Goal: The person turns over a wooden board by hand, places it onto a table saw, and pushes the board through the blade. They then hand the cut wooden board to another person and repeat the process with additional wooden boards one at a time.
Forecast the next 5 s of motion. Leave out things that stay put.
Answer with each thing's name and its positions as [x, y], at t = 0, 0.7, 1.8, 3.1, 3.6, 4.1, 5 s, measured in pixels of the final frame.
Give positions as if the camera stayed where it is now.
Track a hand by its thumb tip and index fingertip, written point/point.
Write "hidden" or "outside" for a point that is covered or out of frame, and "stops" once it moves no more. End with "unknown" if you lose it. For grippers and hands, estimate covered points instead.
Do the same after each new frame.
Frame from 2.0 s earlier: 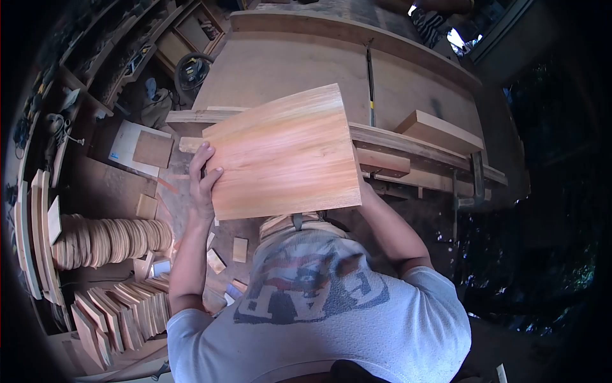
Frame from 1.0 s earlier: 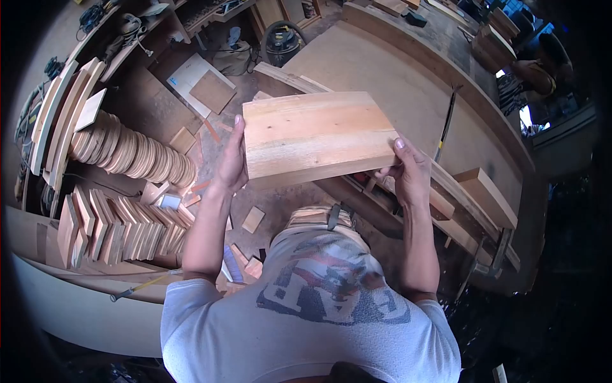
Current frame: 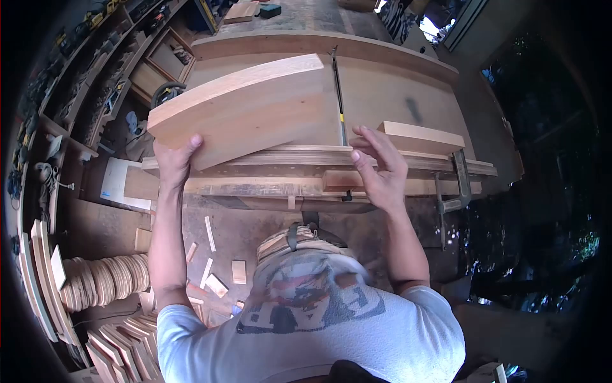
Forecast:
pale wooden board with small knots: [244, 110] [309, 127] [320, 132] [324, 121] [323, 95] [324, 76] [321, 42]
wooden crosscut sled with clamped stop block: [333, 101] [333, 101] [339, 108] [337, 102] [335, 80] [335, 65] [332, 36]
left hand: [199, 136]/[185, 113] [283, 111]/[279, 121] [299, 131]/[266, 129] [283, 165]/[298, 143] [283, 130]/[297, 111] [284, 109]/[295, 95] [288, 63]/[295, 56]
right hand: [353, 152]/[359, 129] [446, 135]/[449, 125] [414, 121]/[418, 119] [400, 143]/[399, 148] [393, 113]/[395, 121] [387, 92]/[391, 101] [372, 51]/[374, 56]

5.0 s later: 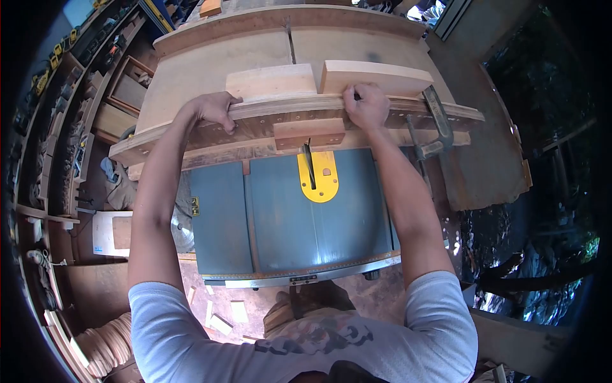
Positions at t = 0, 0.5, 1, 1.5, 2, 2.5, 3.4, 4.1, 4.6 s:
pale wooden board with small knots: [273, 82] [273, 142] [277, 223] [277, 223] [277, 223] [278, 221] [460, 115] stops
reddish wooden board: hidden hidden hidden hidden hidden hidden outside [411, 15] [468, 15]
wooden crosscut sled with clamped stop block: [292, 59] [295, 97] [298, 158] [300, 158] [299, 161] [296, 155] [266, 199] stops
left hand: [227, 130]/[240, 109] [229, 208]/[238, 162] [188, 320]/[187, 311] [223, 271]/[239, 266] [125, 264]/[115, 247] [231, 216]/[217, 189] [174, 349]/[134, 338] [217, 332]/[193, 326] [197, 341]/[179, 333]
right hand: [350, 87]/[354, 95] [368, 163]/[373, 172] [384, 254]/[386, 264] [383, 255]/[386, 265] [383, 257]/[385, 268] [381, 289]/[386, 291] [479, 133]/[486, 102] [446, 55]/[457, 29] [510, 24]/[511, 24]

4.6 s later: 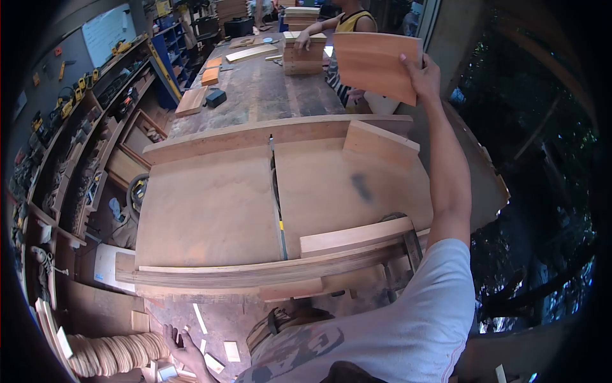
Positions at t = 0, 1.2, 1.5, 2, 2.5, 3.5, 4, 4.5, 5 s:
reddish wooden board: [378, 65] [179, 289] [170, 314] [173, 323] [193, 308] [203, 272] [236, 232] [228, 238] [245, 254]
wooden crosscut sled with clamped stop block: [277, 196] [277, 196] [277, 196] [277, 196] [277, 196] [277, 196] [276, 197] [280, 212] [282, 214]
left hand: [182, 333]/[167, 326] [150, 341]/[139, 313] [135, 336]/[118, 338] [132, 337]/[125, 344] [134, 325]/[152, 318] [161, 267]/[172, 265] [201, 224]/[204, 232] [196, 228]/[203, 239] [209, 246]/[205, 247]
right hand: [401, 58]/[409, 56] [188, 317]/[192, 279] [195, 335]/[177, 337] [206, 331]/[192, 336] [202, 300]/[212, 289] [242, 307]/[217, 304] [363, 260]/[369, 252] [356, 254]/[359, 253] [365, 273]/[367, 275]

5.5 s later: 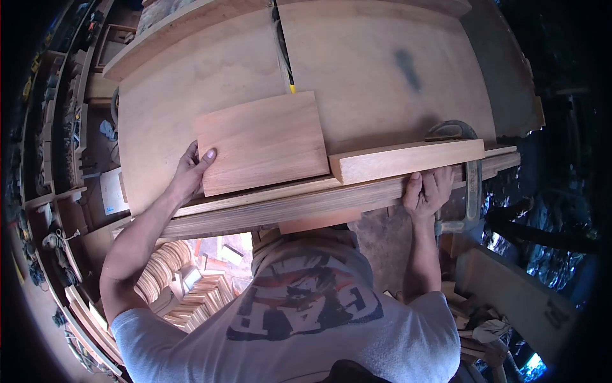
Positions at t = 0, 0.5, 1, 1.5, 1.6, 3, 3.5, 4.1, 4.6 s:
reddish wooden board: [262, 144] [267, 145] [263, 145] [262, 147] [263, 146] [241, 36] outside [245, 65] [264, 131]
wooden crosscut sled with clamped stop block: [290, 81] [290, 90] [287, 89] [287, 88] [286, 87] [260, 5] outside [257, 19] [261, 96]
left hand: [214, 150]/[211, 139] [225, 167]/[212, 152] [238, 228]/[215, 154] [225, 231]/[234, 190] [222, 229]/[232, 188] [199, 101]/[207, 76] [198, 50]/[209, 35] [206, 144]/[215, 102] [220, 134]/[203, 109]
right hand: [417, 170]/[417, 164] [411, 169]/[415, 152] [404, 181]/[405, 176] [390, 176]/[392, 176] [392, 175]/[392, 175] [359, 33]/[362, 37] outside [372, 80]/[376, 83] [392, 175]/[395, 180]

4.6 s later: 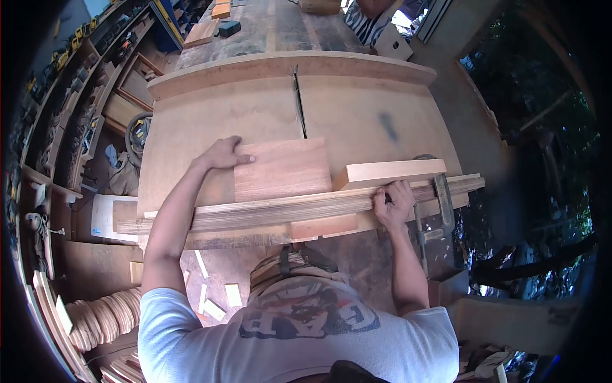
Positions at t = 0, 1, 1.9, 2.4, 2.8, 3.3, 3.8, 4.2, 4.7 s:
reddish wooden board: [282, 169] [328, 122] [398, 128] stops
yellowish wooden board with pale edges: hidden [391, 38] [391, 38] [389, 57] [409, 67] [454, 28] outside outside [170, 330]
wooden crosscut sled with clamped stop block: [298, 129] [271, 166] [308, 112] [310, 111] [312, 122] [306, 129] [159, 342] stops
left hand: [252, 161]/[238, 141] [208, 236]/[139, 216] [236, 220]/[228, 210] [242, 214]/[234, 208] [241, 215]/[235, 206] [235, 229]/[227, 215] [271, 293]/[276, 230] [215, 299]/[208, 243] [191, 332]/[187, 332]
right hand: [382, 190]/[384, 193] [381, 145]/[390, 113] [400, 68]/[397, 53] [380, 55]/[370, 47] [409, 57]/[404, 55] [488, 55]/[485, 42] [458, 208]/[465, 231] [375, 194]/[365, 245] [251, 322]/[200, 266]

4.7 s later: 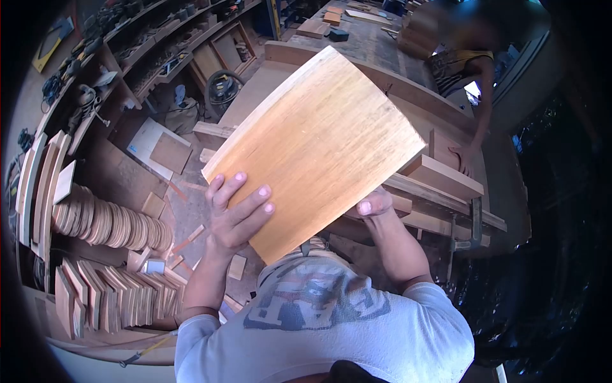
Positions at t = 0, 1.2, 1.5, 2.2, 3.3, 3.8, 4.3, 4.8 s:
yellowish wooden board with pale edges: [311, 153] [256, 176] [256, 204] [234, 205] [269, 168] [285, 161] [304, 151] [281, 180]
left hand: [264, 214]/[268, 206] [256, 232]/[223, 225] [231, 205]/[212, 163] [204, 175]/[220, 177] [283, 224]/[289, 206] [186, 159]/[218, 144] [190, 148]/[233, 131] [177, 184]/[200, 127]
right hand: [358, 202]/[326, 148] [286, 147]/[257, 152] [264, 166]/[231, 192] [312, 163]/[288, 201] [336, 188]/[306, 164] [347, 181]/[331, 150] [356, 168]/[349, 142] [337, 176]/[335, 173]

